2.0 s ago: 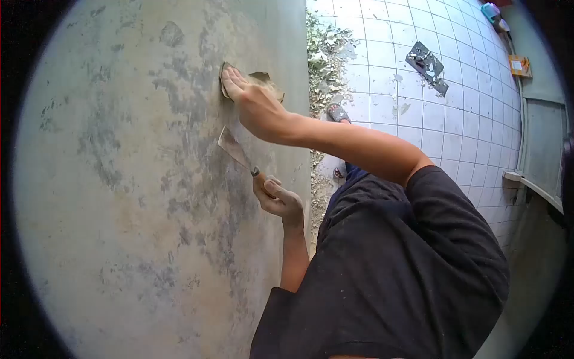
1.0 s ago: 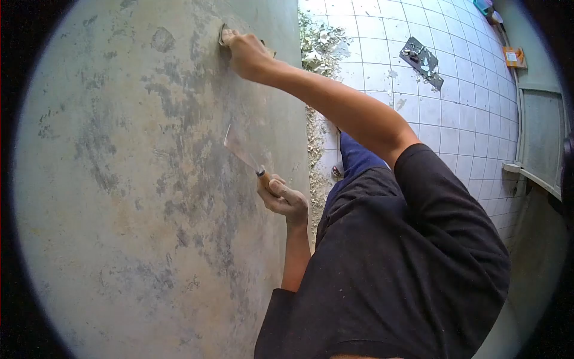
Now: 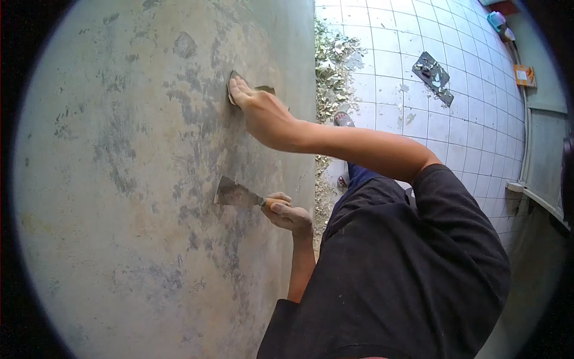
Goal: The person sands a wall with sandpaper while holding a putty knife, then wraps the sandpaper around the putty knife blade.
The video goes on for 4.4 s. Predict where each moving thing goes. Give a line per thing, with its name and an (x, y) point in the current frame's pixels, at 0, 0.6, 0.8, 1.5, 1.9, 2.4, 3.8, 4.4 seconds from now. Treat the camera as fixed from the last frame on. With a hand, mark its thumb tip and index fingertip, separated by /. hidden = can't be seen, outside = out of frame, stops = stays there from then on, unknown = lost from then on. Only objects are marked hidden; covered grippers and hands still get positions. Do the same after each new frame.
folded sheet of sandpaper: (247, 91) (241, 92) (296, 83) (347, 193) (384, 162) (403, 154) (270, 124) (266, 118)
putty knife with wooden handle: (249, 197) (260, 192) (261, 197) (306, 188) (339, 170) (353, 157) (256, 204) (258, 203)
left hand: (272, 205)/(279, 201) (278, 202)/(289, 200) (279, 207)/(287, 205) (336, 196)/(318, 206) (369, 169)/(362, 192) (384, 152)/(381, 177) (262, 222)/(258, 214) (266, 218)/(261, 210)
right hand: (254, 91)/(236, 81) (243, 90)/(238, 78) (288, 79)/(282, 76) (354, 188)/(342, 182) (396, 168)/(386, 164) (410, 146)/(390, 149) (274, 124)/(267, 118) (273, 127)/(261, 106)

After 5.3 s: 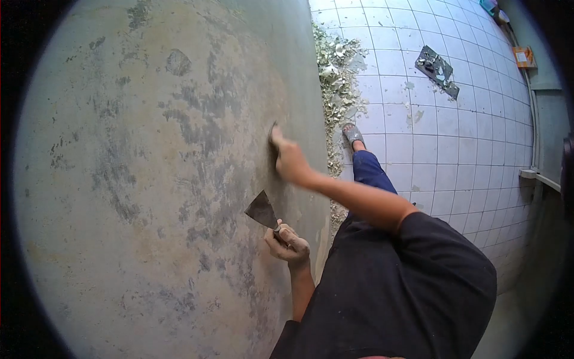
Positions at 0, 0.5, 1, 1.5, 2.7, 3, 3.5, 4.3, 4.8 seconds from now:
folded sheet of sandpaper: (274, 139) (263, 140) (268, 110) (270, 148) (276, 104) (275, 99) (276, 87) (267, 78) (270, 51)
putty knife with wooden handle: (270, 221) (262, 226) (265, 231) (269, 226) (277, 205) (277, 196) (271, 176) (267, 176) (263, 143)
left hand: (277, 228)/(279, 225) (273, 233)/(277, 230) (275, 240)/(280, 236) (278, 236)/(282, 232) (285, 214)/(288, 211) (287, 208)/(290, 207) (282, 187)/(287, 190) (278, 183)/(285, 188) (275, 153)/(286, 162)
right hand: (284, 151)/(275, 129) (276, 153)/(266, 132) (275, 128)/(266, 110) (279, 158)/(265, 139) (283, 114)/(275, 101) (282, 111)/(273, 103) (284, 101)/(274, 90) (282, 90)/(268, 74) (277, 64)/(264, 49)

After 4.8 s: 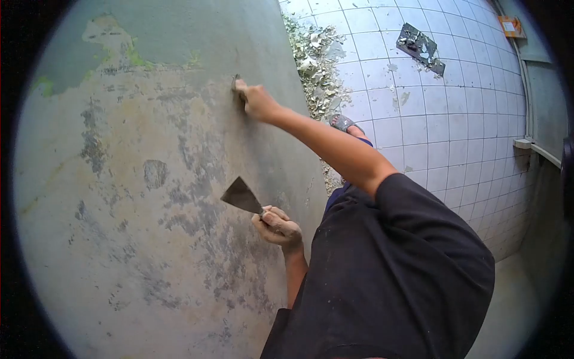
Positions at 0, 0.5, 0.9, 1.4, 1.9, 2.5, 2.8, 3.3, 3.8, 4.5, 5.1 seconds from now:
folded sheet of sandpaper: (238, 90) (230, 99) (230, 83) (221, 96) (222, 80) (227, 80) (222, 87) (237, 79) (216, 103) (300, 168) (276, 262)
putty knife with wooden handle: (251, 204) (242, 179) (239, 182) (236, 183) (222, 188) (220, 189) (222, 185) (225, 179) (236, 180) (287, 261) (291, 304)
left hand: (263, 213)/(274, 215) (252, 190)/(265, 195) (252, 192)/(263, 191) (245, 194)/(254, 190) (235, 196)/(245, 194) (231, 199)/(241, 194) (232, 195)/(242, 189) (236, 194)/(245, 189) (245, 195)/(254, 190) (294, 271)/(298, 267) (300, 308)/(301, 303)
right hand: (248, 103)/(231, 89) (248, 107)/(230, 91) (245, 95)/(229, 78) (236, 104)/(220, 93) (238, 91)/(223, 84) (236, 90)/(230, 86) (236, 97)/(225, 93) (240, 92)/(235, 86) (227, 108)/(219, 99) (298, 170)/(291, 165) (280, 265)/(270, 255)

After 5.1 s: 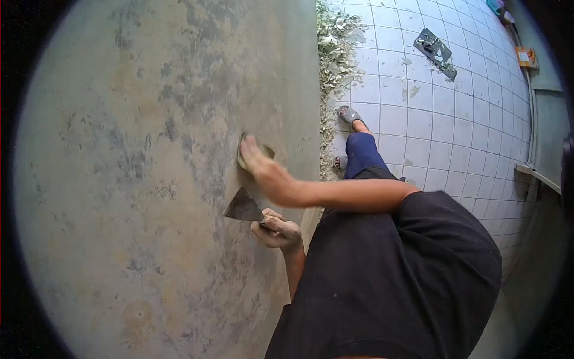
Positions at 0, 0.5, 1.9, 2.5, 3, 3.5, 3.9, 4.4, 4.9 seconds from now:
folded sheet of sandpaper: (251, 153) (254, 104) (245, 108) (245, 129) (266, 124) (259, 174) (261, 146) (262, 154) (265, 183)
putty knife with wooden handle: (254, 214) (250, 226) (250, 223) (242, 217) (249, 238) (251, 225) (249, 220) (256, 220) (257, 223)
left hand: (266, 220)/(269, 220) (259, 231)/(266, 231) (258, 228)/(256, 224) (252, 221)/(251, 222) (257, 241)/(259, 239) (263, 234)/(262, 236) (262, 231)/(258, 233) stops
right hand: (255, 162)/(246, 140) (262, 116)/(253, 104) (258, 118)/(245, 107) (257, 141)/(242, 122) (272, 142)/(264, 125) (268, 185)/(257, 171) (270, 158)/(261, 143) (270, 166)/(263, 146) (269, 189)/(261, 174)

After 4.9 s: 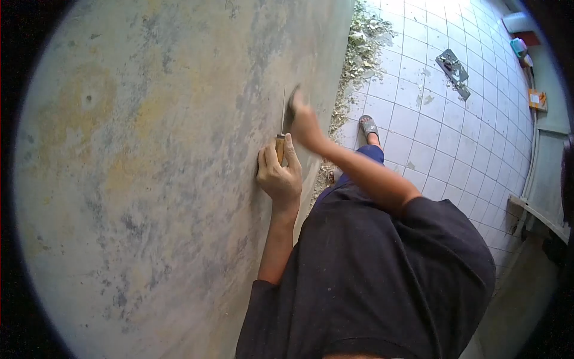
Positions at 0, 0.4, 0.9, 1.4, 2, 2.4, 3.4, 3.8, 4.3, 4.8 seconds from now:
folded sheet of sandpaper: (293, 103) (307, 95) (301, 115) (305, 87) (310, 70) (308, 61) (364, 150) (357, 171) (318, 141) (271, 175)
putty knife with wooden handle: (282, 127) (281, 126) (282, 126) (286, 129) (292, 122) (309, 106) (338, 169) (337, 205) (308, 219) (257, 263)
left hand: (287, 138)/(277, 143) (289, 140)/(281, 143) (289, 138)/(282, 143) (294, 144)/(287, 150) (299, 135)/(295, 139) (312, 117)/(311, 121) (364, 162)/(362, 180) (355, 186)/(360, 203) (319, 214)/(326, 212) (264, 265)/(248, 270)
right hand: (295, 112)/(292, 92) (306, 103)/(307, 86) (305, 124)/(302, 106) (310, 96)/(307, 85) (312, 81)/(312, 72) (310, 67)/(308, 57) (359, 140)/(349, 143) (348, 164)/(340, 165) (306, 136)/(302, 135) (270, 174)/(263, 161)

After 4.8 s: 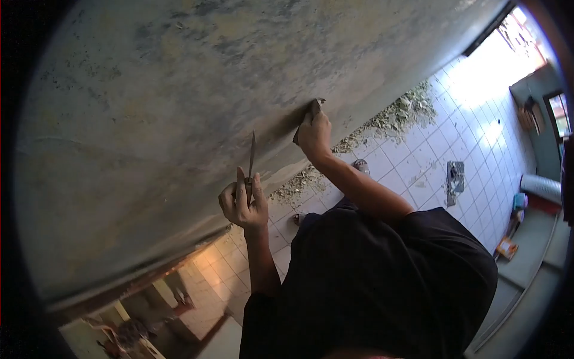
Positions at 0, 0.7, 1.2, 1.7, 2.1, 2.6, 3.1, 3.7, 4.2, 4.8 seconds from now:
folded sheet of sandpaper: (309, 118) (311, 113) (316, 118) (327, 112) (313, 127) (325, 121) (292, 139) (292, 140) (309, 132) (315, 127)
putty knife with wooden handle: (250, 169) (256, 152) (255, 150) (256, 148) stops
left hand: (252, 177)/(238, 168) (248, 159)/(244, 147) (252, 161)/(247, 151) stops
right hand: (310, 116)/(310, 105) (309, 123)/(315, 108) (311, 130)/(318, 119) (320, 123)/(333, 108) (309, 138)/(319, 126) (318, 130)/(327, 119) (291, 154)/(305, 135) (289, 154)/(301, 139) (301, 145)/(310, 132) (309, 139)/(320, 120)

